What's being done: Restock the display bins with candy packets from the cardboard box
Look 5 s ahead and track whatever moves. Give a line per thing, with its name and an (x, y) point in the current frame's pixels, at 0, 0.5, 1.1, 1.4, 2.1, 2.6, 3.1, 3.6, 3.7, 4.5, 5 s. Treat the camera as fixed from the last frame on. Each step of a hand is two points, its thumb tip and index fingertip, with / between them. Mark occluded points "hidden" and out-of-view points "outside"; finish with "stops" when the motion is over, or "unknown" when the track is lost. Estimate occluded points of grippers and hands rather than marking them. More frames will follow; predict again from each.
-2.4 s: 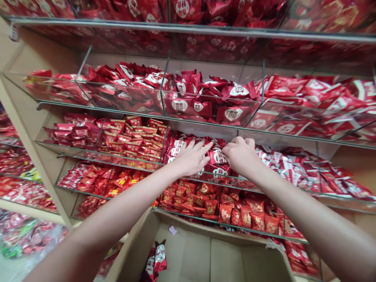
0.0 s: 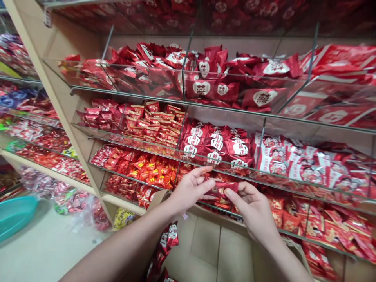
dark red candy packet with white heart: (223, 190) (205, 188) (214, 188) (212, 184) (220, 171) (193, 130) (192, 132) (197, 133) (198, 133) (196, 134) (193, 134)
left hand: (218, 182)/(215, 172) (209, 182)/(203, 163) (216, 197)/(214, 173) (213, 183)/(209, 168) (194, 175)/(198, 169) (197, 152)/(196, 143) (200, 154)/(194, 133) (200, 148)/(200, 134) (199, 146)/(200, 134) (188, 137)/(188, 139) (188, 139)/(187, 139)
right hand: (226, 192)/(228, 194) (222, 207)/(216, 194) (219, 194)/(225, 187) (225, 186)/(228, 186) (223, 176)/(232, 160) (194, 127)/(193, 123) (196, 128)/(197, 128) (212, 145)/(209, 138) (211, 146)/(209, 139) (209, 154)/(208, 148) (198, 147)/(199, 153)

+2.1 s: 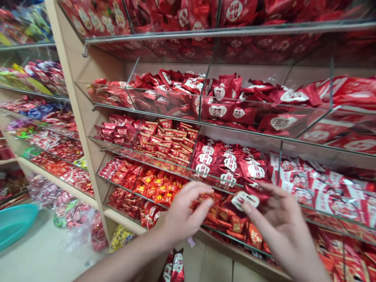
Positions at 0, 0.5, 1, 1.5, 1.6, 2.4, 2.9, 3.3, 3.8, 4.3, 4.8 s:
dark red candy packet with white heart: (246, 201) (208, 148) (207, 150) (213, 152) (214, 152) (211, 152) (208, 153) (209, 155) (211, 154) (209, 149) (208, 150)
left hand: (211, 200)/(215, 192) (212, 172)/(210, 161) (216, 174)/(208, 151) (215, 167)/(214, 152) (214, 165)/(214, 152) (201, 155)/(201, 157) (201, 156)/(200, 156) (205, 166)/(208, 160) (209, 169)/(207, 160) (207, 170)/(208, 158) (205, 165)/(204, 158)
right hand: (244, 204)/(253, 185) (208, 145)/(206, 140) (209, 146)/(210, 145) (226, 164)/(223, 157) (226, 165)/(222, 157) (225, 175)/(222, 168) (213, 166)/(212, 172) (212, 168)/(210, 162) (220, 161)/(217, 160) (209, 155)/(213, 155) (213, 147)/(214, 149)

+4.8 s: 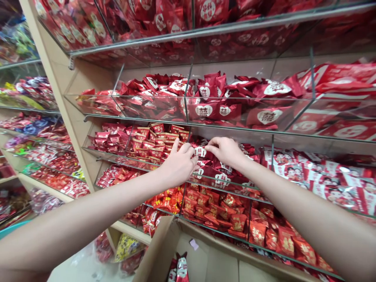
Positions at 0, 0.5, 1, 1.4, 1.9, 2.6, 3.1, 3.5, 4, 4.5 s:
left hand: (199, 166)/(198, 159) (202, 176)/(200, 159) (210, 181)/(207, 159) (203, 172)/(203, 161) (204, 177)/(201, 161) (218, 171)/(219, 160) (222, 166)/(220, 167) (225, 172)/(219, 171) (222, 183)/(224, 167) (201, 240)/(212, 239)
right hand: (206, 147)/(208, 150) (211, 148)/(211, 149) (238, 163)/(232, 155) (220, 157)/(216, 154) (208, 149)/(204, 150) (244, 166)/(236, 155) (244, 169)/(247, 168) (246, 170)/(250, 173) (247, 170)/(246, 169) (246, 223)/(234, 212)

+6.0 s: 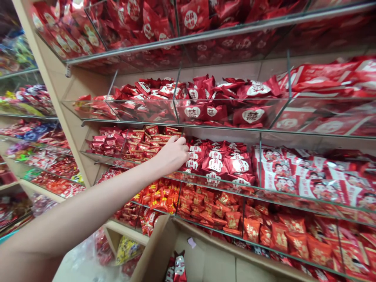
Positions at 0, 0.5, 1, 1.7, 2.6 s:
dark red candy packet with white heart: hidden hidden (194, 270) (220, 233) (210, 177)
left hand: (188, 157)/(183, 159) (185, 158)/(186, 160) (195, 247)/(203, 221) (222, 227)/(228, 226) (192, 217)/(196, 212)

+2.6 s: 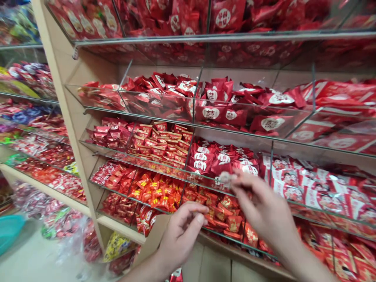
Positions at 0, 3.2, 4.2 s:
dark red candy packet with white heart: (226, 179) (208, 143) (208, 143)
dark red candy packet with white heart: hidden outside (234, 245)
left hand: (203, 219)/(206, 214) outside (229, 246)/(224, 225)
right hand: (234, 190)/(228, 184) (237, 184)/(232, 177) (246, 245)/(242, 228)

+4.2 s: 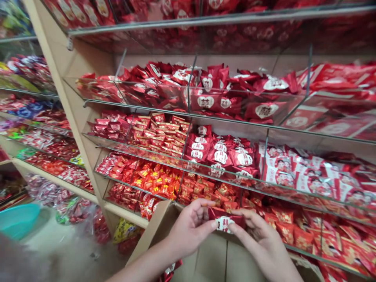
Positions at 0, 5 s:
dark red candy packet with white heart: (224, 222) (222, 145)
left hand: (219, 224)/(216, 206) (190, 247)/(196, 235)
right hand: (234, 223)/(233, 210) (179, 277)/(180, 279)

